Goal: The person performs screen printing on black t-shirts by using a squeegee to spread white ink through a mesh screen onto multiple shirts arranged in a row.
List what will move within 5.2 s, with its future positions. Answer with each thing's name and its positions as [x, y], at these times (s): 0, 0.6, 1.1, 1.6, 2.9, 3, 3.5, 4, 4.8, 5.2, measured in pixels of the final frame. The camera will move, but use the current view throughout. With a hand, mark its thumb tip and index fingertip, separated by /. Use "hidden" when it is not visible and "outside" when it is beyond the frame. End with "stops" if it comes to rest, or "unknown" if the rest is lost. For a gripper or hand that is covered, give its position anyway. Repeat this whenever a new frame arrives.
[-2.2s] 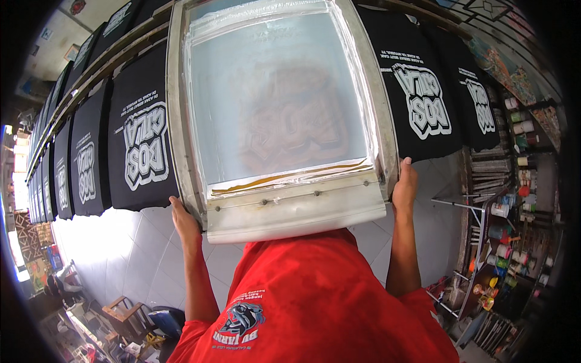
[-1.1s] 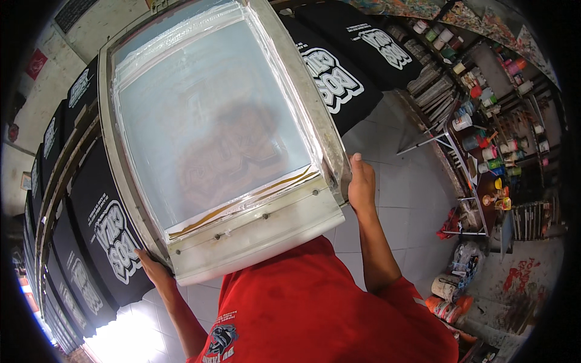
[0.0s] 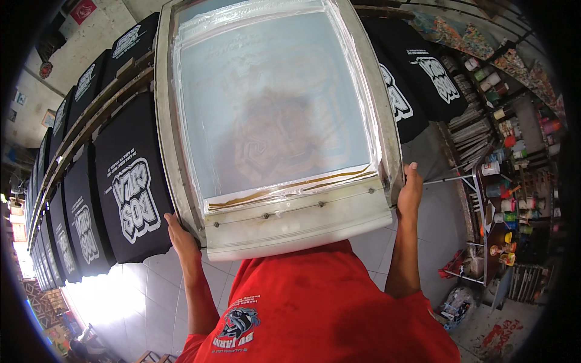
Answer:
metal-framed mesh printing screen: [271, 100] [243, 110] [227, 109] [228, 113] [231, 120] stops
wide aluminium squeegee: [298, 221] [273, 214] [259, 195] [262, 193] [277, 204] stops
left hand: [165, 215]/[179, 209] [154, 217]/[168, 216] [158, 208]/[172, 210] [165, 207]/[180, 214] [164, 212]/[180, 217] [164, 213]/[179, 217] [167, 212]/[183, 216] stops
right hand: [414, 161]/[394, 164] [377, 146]/[366, 161] [344, 128]/[338, 144] [345, 125]/[342, 144] unknown

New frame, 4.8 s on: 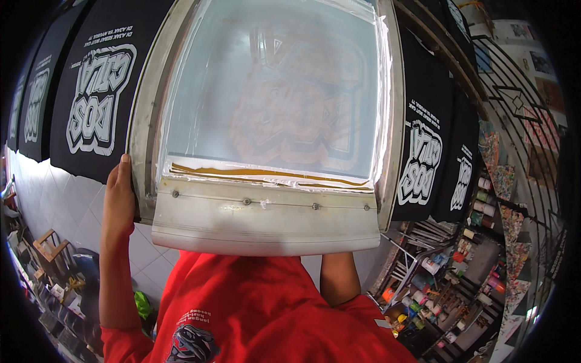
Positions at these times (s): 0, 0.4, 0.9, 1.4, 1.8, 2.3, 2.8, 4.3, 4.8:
metal-framed mesh printing screen: [280, 80] [280, 78] [281, 76] [285, 78] [275, 57] [275, 33] [281, 46] [263, 135] [264, 131]
wide aluminium squeegee: [267, 216] [267, 215] [267, 214] [247, 184] [243, 147] [209, 97] [237, 120] [248, 239] [247, 234]
left hand: [125, 154]/[145, 162] [124, 153]/[146, 161] [124, 152]/[143, 160] [116, 131]/[132, 138] [114, 112]/[129, 117] [96, 92]/[114, 100] [107, 96]/[125, 102] [135, 195]/[147, 198] [136, 191]/[147, 194]

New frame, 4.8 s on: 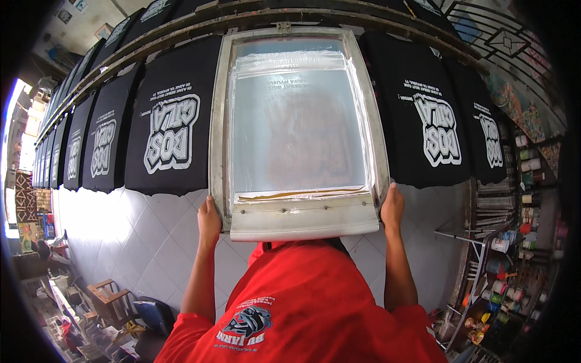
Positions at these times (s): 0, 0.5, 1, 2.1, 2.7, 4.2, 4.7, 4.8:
metal-framed mesh printing screen: [296, 123] [301, 108] stops
wide aluminium squeegee: [304, 219] [306, 194] [310, 195] [308, 194] [307, 197] [311, 158] [304, 44] [304, 45]
left hand: [208, 196]/[217, 203] [212, 170]/[221, 177] [216, 170]/[223, 179] [213, 170]/[214, 171] [250, 213]/[241, 195] [246, 161]/[250, 150] [257, 50]/[260, 41] [258, 51]/[262, 42]
right hand: [393, 183]/[384, 192] [398, 164]/[389, 172] [400, 166]/[391, 174] [390, 171]/[392, 166] [356, 216]/[361, 196] [371, 164]/[371, 155] [351, 50]/[350, 44] [350, 51]/[349, 45]

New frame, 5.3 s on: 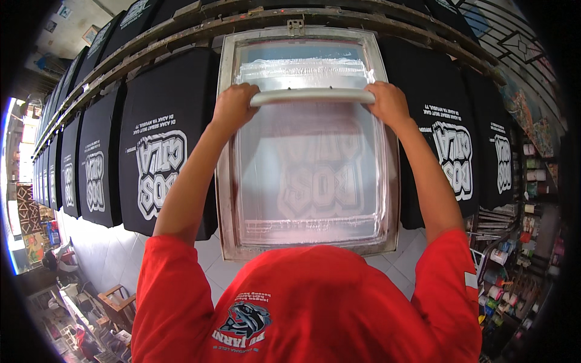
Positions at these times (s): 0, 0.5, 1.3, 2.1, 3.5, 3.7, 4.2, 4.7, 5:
wide aluminium squeegee: [311, 96] [316, 241] [317, 215] [313, 243] [317, 190] [316, 247] [316, 233] [313, 216] [313, 163]
left hand: [256, 105]/[255, 98] [259, 253]/[263, 244] [254, 231]/[256, 222] [258, 253]/[261, 242] [240, 204]/[246, 188] [252, 257]/[257, 246] [255, 246]/[257, 238] [254, 222]/[258, 212] [251, 172]/[256, 156]
right hand: [368, 103]/[368, 95] [379, 246]/[374, 234] [377, 222]/[378, 215] [372, 242]/[370, 235] [393, 197]/[390, 184] [380, 252]/[376, 242] [377, 242]/[374, 233] [376, 214]/[374, 206] [377, 162]/[373, 152]

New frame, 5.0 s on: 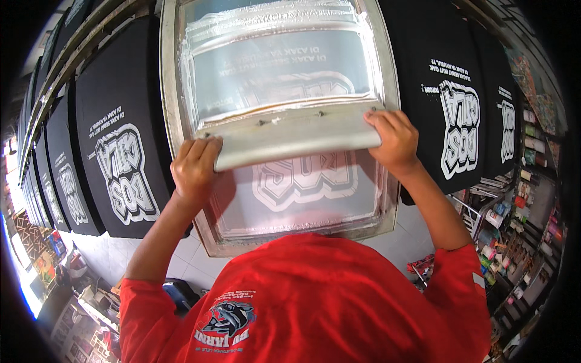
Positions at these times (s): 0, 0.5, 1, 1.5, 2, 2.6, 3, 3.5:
metal-framed mesh printing screen: [281, 104] [281, 104] [281, 104] [281, 104] [283, 105] [286, 104] [285, 105] [174, 141]
wide aluminium squeegee: [293, 132] [276, 18] [302, 175] [304, 217] [302, 207] [304, 213] [303, 213] [230, 256]
left hand: [217, 158]/[217, 141] [202, 41]/[199, 25] [211, 211]/[210, 197] [256, 250]/[250, 240] [210, 217]/[199, 207] [209, 219]/[204, 211] [201, 214]/[201, 208] [132, 255]/[138, 243]
right hand: [374, 131]/[369, 119] [352, 23]/[354, 9] [398, 184]/[395, 170] [360, 229]/[365, 220] [392, 197]/[392, 187] [405, 193]/[394, 187] [413, 181]/[393, 180] [328, 237]/[324, 230]

